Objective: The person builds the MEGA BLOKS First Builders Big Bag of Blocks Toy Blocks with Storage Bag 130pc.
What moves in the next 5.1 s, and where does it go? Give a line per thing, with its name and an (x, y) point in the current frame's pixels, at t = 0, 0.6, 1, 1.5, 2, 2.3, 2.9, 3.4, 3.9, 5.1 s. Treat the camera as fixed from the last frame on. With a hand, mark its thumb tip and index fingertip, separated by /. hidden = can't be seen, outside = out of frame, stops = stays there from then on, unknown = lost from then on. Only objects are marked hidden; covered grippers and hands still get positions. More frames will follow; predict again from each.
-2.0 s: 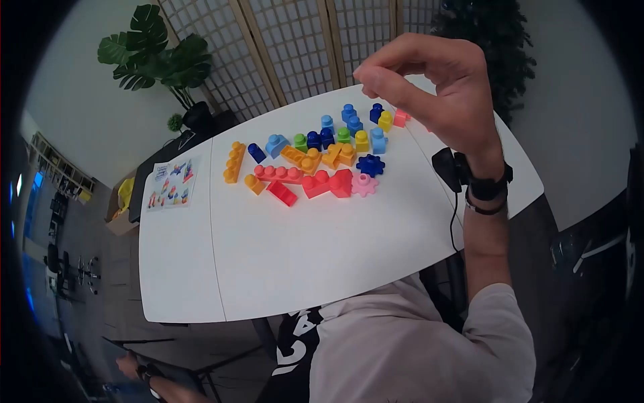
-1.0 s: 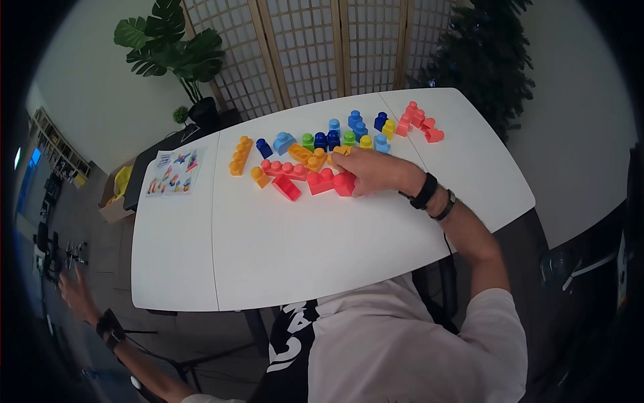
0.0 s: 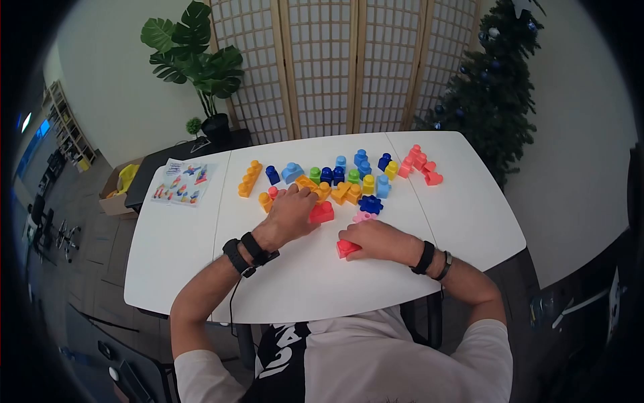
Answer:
red sloped block: (347, 248) (351, 216) (349, 214) (350, 216) (352, 217) (347, 216) (345, 218) (344, 225) (351, 228) (351, 228)
red two-stud block: (321, 213) (326, 222) (329, 221) (329, 221) (329, 221) (326, 221) (325, 223) (325, 227) stops
red sloped block: (293, 215) (295, 215) (296, 215) (292, 214) (287, 212) (304, 222) (304, 223) (304, 227) (300, 233) (300, 233)
long coral four-stud block: (274, 192) (274, 192) (274, 192) (274, 192) (274, 192) (274, 192) (274, 192) (274, 192) (274, 192) (325, 213)
left hand: (314, 220)/(316, 197) (317, 232)/(314, 216) (302, 221)/(310, 193) (285, 220)/(292, 201) (286, 222)/(287, 204) (303, 231)/(303, 215) (311, 234)/(303, 222) (312, 240)/(310, 221) (271, 234)/(264, 211) (311, 221)/(312, 203)
right hand: (351, 256)/(349, 240) (353, 224)/(351, 210) (345, 225)/(344, 208) (346, 224)/(343, 209) (347, 225)/(346, 211) (343, 226)/(340, 209) (340, 227)/(339, 212) (340, 234)/(341, 222) (386, 184)/(385, 171) (340, 214)/(336, 200)

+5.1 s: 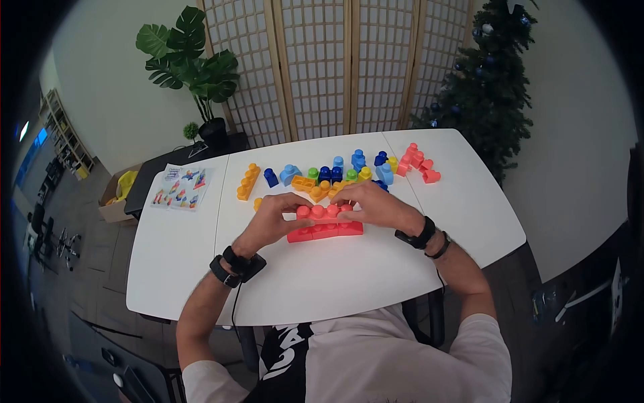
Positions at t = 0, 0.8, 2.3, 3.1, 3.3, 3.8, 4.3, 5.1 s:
red sloped block: (350, 229) (342, 235) (333, 233) (351, 225) stops
red two-stud block: (325, 232) (324, 239) (313, 239) (328, 235) stops
long coral four-stud block: (324, 214) (323, 228) (314, 228) (329, 224) stops
long orange four-stud block: (248, 181) (248, 181) (269, 177) (318, 216) (320, 213) stops
left hand: (310, 222)/(310, 204) (317, 239)/(316, 221) (258, 185)/(258, 173) (308, 242)/(296, 217) (305, 239)/(299, 213) (304, 238)/(301, 212) (308, 240)/(304, 214) (310, 241)/(304, 210)
right hand: (339, 215)/(334, 201) (340, 236)/(340, 220) (329, 236)/(318, 195) (347, 231)/(335, 198) (345, 235)/(335, 209) stops

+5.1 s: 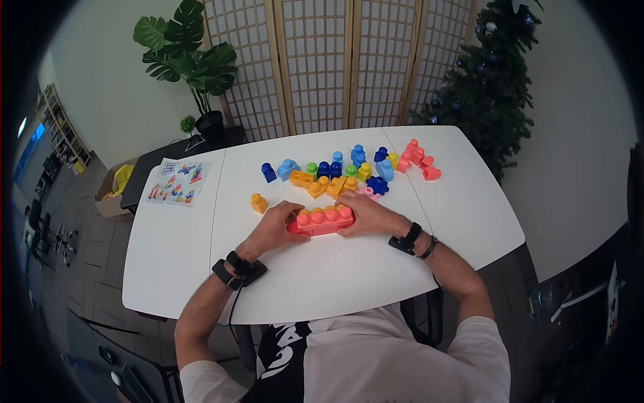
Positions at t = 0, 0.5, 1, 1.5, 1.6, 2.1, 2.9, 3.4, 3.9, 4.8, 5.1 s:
orange one-stud block: (259, 203) (259, 203) (293, 204) (304, 205) (306, 205) (304, 204) (304, 199) (273, 193) (276, 197) hidden hidden
orange one-stud block: (350, 184) (350, 184) (349, 187) (331, 190) (325, 199) (320, 200) (325, 196) (345, 186) (349, 192) stops
coral one-stud block: hidden hidden hidden hidden hidden hidden hidden hidden hidden (321, 172) (301, 194)
coral one-stud block: hidden hidden hidden hidden hidden hidden hidden hidden hidden (338, 171) (329, 180)
left hand: (308, 238)/(302, 206) (262, 200)/(257, 180) (289, 197)/(289, 188) (301, 204)/(304, 194) (303, 203)/(306, 194) (304, 203)/(305, 195) (306, 200)/(303, 192) (275, 191)/(272, 183) (275, 185)/(266, 164) (315, 182)/(309, 153) (304, 200)/(301, 183)
right hand: (340, 232)/(336, 206) (366, 199)/(362, 191) (352, 182)/(350, 174) (334, 185)/(333, 177) (329, 191)/(328, 184) (322, 196)/(322, 189) (329, 202)/(318, 205) (347, 184)/(341, 179) (404, 145)/(401, 134) (327, 172)/(319, 149) (319, 182)/(314, 160)

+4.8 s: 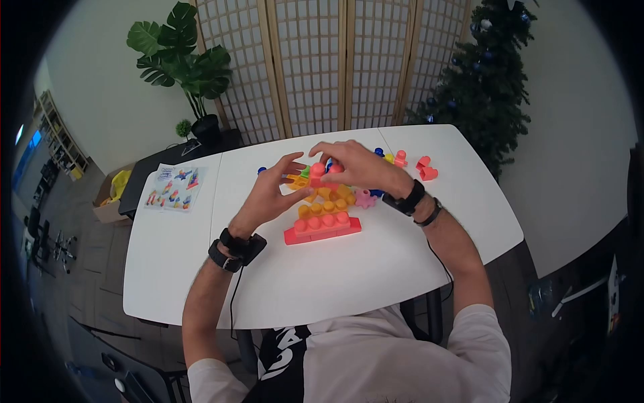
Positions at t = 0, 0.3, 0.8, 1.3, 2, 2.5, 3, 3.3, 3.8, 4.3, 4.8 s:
coral one-stud block: (317, 175) (297, 198) (301, 204) (300, 203) (301, 203) (300, 203) (300, 203) stops
coral one-stud block: (334, 173) (324, 183) (314, 196) (313, 202) stops
coral one-stud block: (424, 162) (424, 162) (424, 162) (424, 162) (423, 165) (365, 160) (325, 202) (327, 202) (327, 203) stops
coral one-stud block: (429, 173) (429, 173) (429, 173) (429, 173) (429, 173) (429, 173) (429, 173) (429, 173) (429, 173) (429, 173) (402, 167)
left hand: (311, 186)/(304, 156) (300, 204)/(297, 187) (301, 211)/(300, 196) (302, 213)/(301, 196) (308, 210)/(304, 193) (308, 212)/(305, 193) (308, 213)/(303, 194) stops
right hand: (323, 176)/(315, 152) (315, 186)/(309, 164) (312, 203)/(314, 192) (309, 207)/(309, 189) (421, 154)/(434, 153) (368, 149)/(367, 145) (325, 200)/(328, 192) (325, 199)/(329, 191) (325, 201)/(328, 191) (418, 156)/(425, 152) (400, 166)/(401, 156)

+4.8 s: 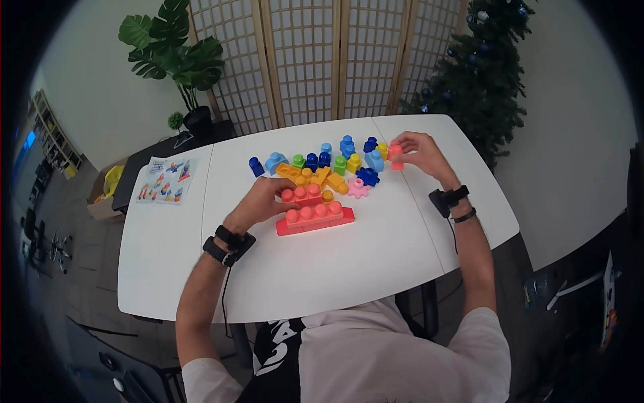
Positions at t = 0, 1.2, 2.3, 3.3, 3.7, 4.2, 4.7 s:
orange two-stud block: (304, 177) (304, 177) (304, 177) (296, 178) (299, 194) (303, 201) (303, 200)
orange two-stud block: (320, 176) (320, 176) (320, 176) (331, 169) (332, 154) (322, 180) (316, 198)
coral one-stud block: (395, 154) (328, 189) stops
left hand: (295, 205)/(294, 186) (296, 204)/(294, 184) (295, 209)/(288, 179) (287, 182)/(289, 168) (296, 199)/(293, 183) (300, 210)/(302, 185) (300, 212)/(302, 185)
right hand: (394, 155)/(395, 145) (324, 201)/(318, 182) (325, 192)/(321, 167) (328, 179)/(325, 158) (328, 165)/(329, 140) (323, 193)/(319, 164) (318, 211)/(313, 182)

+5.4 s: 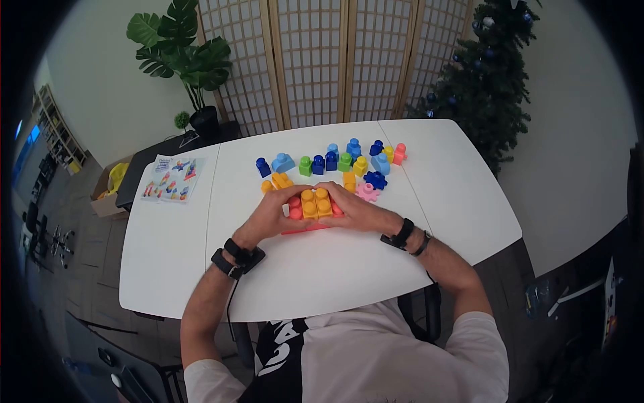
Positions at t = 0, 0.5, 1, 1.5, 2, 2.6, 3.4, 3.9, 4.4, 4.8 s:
orange one-stud block: (267, 187) (267, 187) (267, 187) (267, 187) (264, 180) (290, 194) (293, 195) stops
orange one-stud block: (349, 181) (349, 181) (349, 181) (349, 181) (350, 182) (350, 172) (336, 187) stops
orange two-stud block: (282, 180) (282, 180) (282, 180) (282, 180) (282, 180) (282, 180) (282, 180) (282, 179) (278, 150) (319, 177)
left hand: (311, 221)/(311, 187) (311, 220)/(310, 183) (315, 222)/(310, 180) (280, 192)/(270, 165) (266, 190)/(259, 176) (287, 201)/(287, 184) (291, 206)/(292, 187) (282, 191)/(284, 173) (267, 151)/(271, 146) (300, 185)/(303, 170)
right hand: (321, 221)/(315, 185) (320, 221)/(314, 187) (319, 219)/(314, 185) (347, 156)/(346, 145) (365, 180)/(360, 174) (356, 177)/(348, 167) (339, 195)/(334, 180) (347, 173)/(344, 165) (341, 158)/(336, 147) (324, 181)/(320, 166)

